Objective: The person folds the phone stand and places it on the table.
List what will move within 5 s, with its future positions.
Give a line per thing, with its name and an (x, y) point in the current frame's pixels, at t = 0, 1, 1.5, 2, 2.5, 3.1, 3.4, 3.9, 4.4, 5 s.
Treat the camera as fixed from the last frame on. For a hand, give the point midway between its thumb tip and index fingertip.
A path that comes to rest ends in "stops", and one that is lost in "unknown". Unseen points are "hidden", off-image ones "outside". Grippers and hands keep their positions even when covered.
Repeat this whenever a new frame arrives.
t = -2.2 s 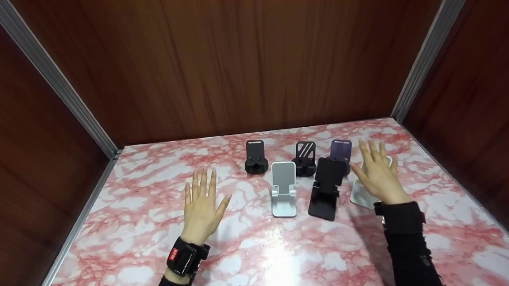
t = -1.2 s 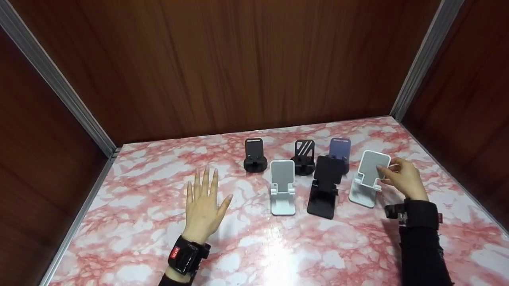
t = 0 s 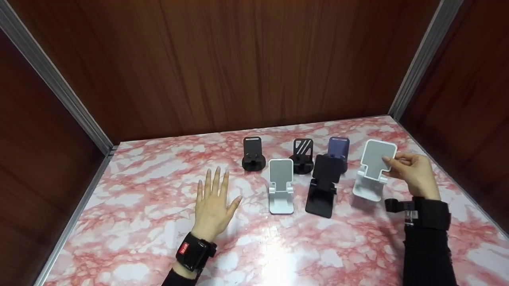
white folding phone stand: (374, 170) (342, 168) (311, 174) (294, 180) (290, 185) (290, 184) (289, 183) (291, 184) stops
left hand: (238, 181) (263, 177) (280, 180) (283, 185) (286, 193) stops
right hand: (389, 157) (358, 155) (328, 160) (310, 168) (304, 170) (301, 164) stops

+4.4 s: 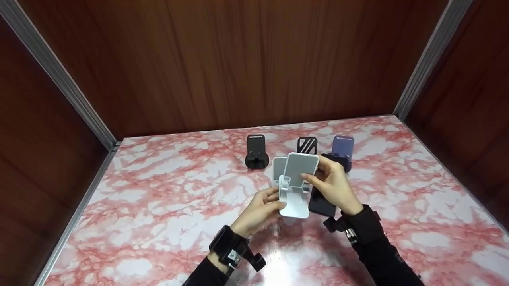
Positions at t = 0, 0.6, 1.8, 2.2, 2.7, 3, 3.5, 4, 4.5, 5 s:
white folding phone stand: (297, 185) (295, 187) (288, 186) (283, 181) (273, 175) (273, 175) (273, 175) (273, 173) (273, 173) (282, 171)
left hand: (292, 193) (290, 192) (282, 180) (277, 178) (265, 173) stops
right hand: (304, 166) (306, 165) (296, 177) (289, 178) (291, 166) (291, 172) (290, 174) (288, 176) (288, 175) (299, 172)

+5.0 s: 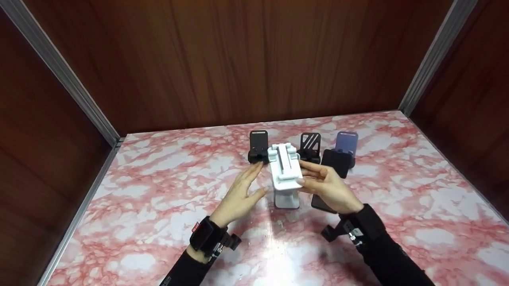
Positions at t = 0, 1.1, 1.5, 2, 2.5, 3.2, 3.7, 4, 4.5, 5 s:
white folding phone stand: (285, 167) (371, 146) (381, 173) (377, 181) (378, 182) (374, 188) stops
black folding phone stand: (334, 168) (334, 168) (334, 168) (334, 168) (334, 168) (334, 168) (334, 168) (334, 168) (331, 180) (332, 182)
right hand: (302, 168) (391, 161) (396, 180) (391, 185) (389, 188) (391, 188) (374, 160) (361, 155) (350, 154) (344, 156)

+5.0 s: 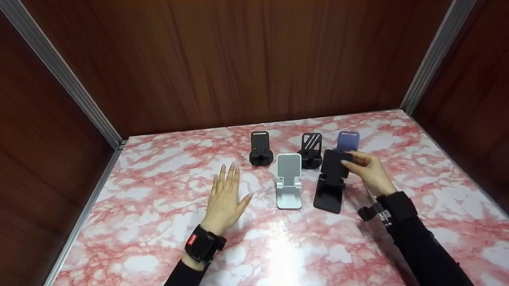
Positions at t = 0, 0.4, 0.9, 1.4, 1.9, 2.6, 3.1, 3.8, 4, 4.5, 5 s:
black folding phone stand: (332, 181) (338, 182) (345, 175) (321, 169) (292, 166) (279, 167) (277, 165) stops
right hand: (345, 156) (348, 154) (356, 144) (334, 138) (304, 136) (286, 139) (281, 140) stops

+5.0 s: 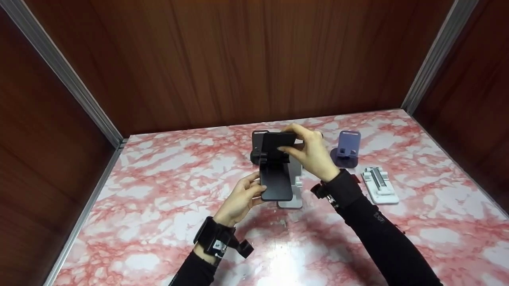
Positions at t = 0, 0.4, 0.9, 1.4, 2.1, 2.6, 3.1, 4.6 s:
left hand: (272, 177) (270, 176) (265, 173) (263, 166) stops
right hand: (283, 138) (281, 143) (276, 156) (277, 163) (281, 158) (284, 160) (286, 163) (287, 165)

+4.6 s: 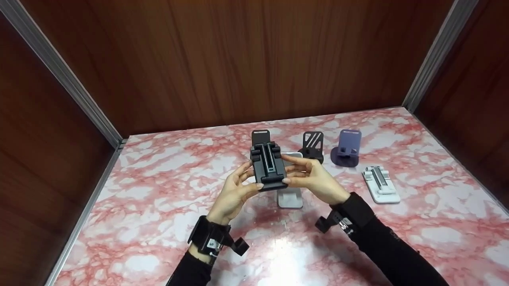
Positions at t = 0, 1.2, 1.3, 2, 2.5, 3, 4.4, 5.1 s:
black folding phone stand: (269, 166) (282, 170) (286, 171) (318, 173) (336, 176) (341, 183) (336, 183) (336, 183)
right hand: (287, 166) (303, 169) (306, 170) (340, 175) (358, 176) (359, 180) (363, 186) (335, 169)

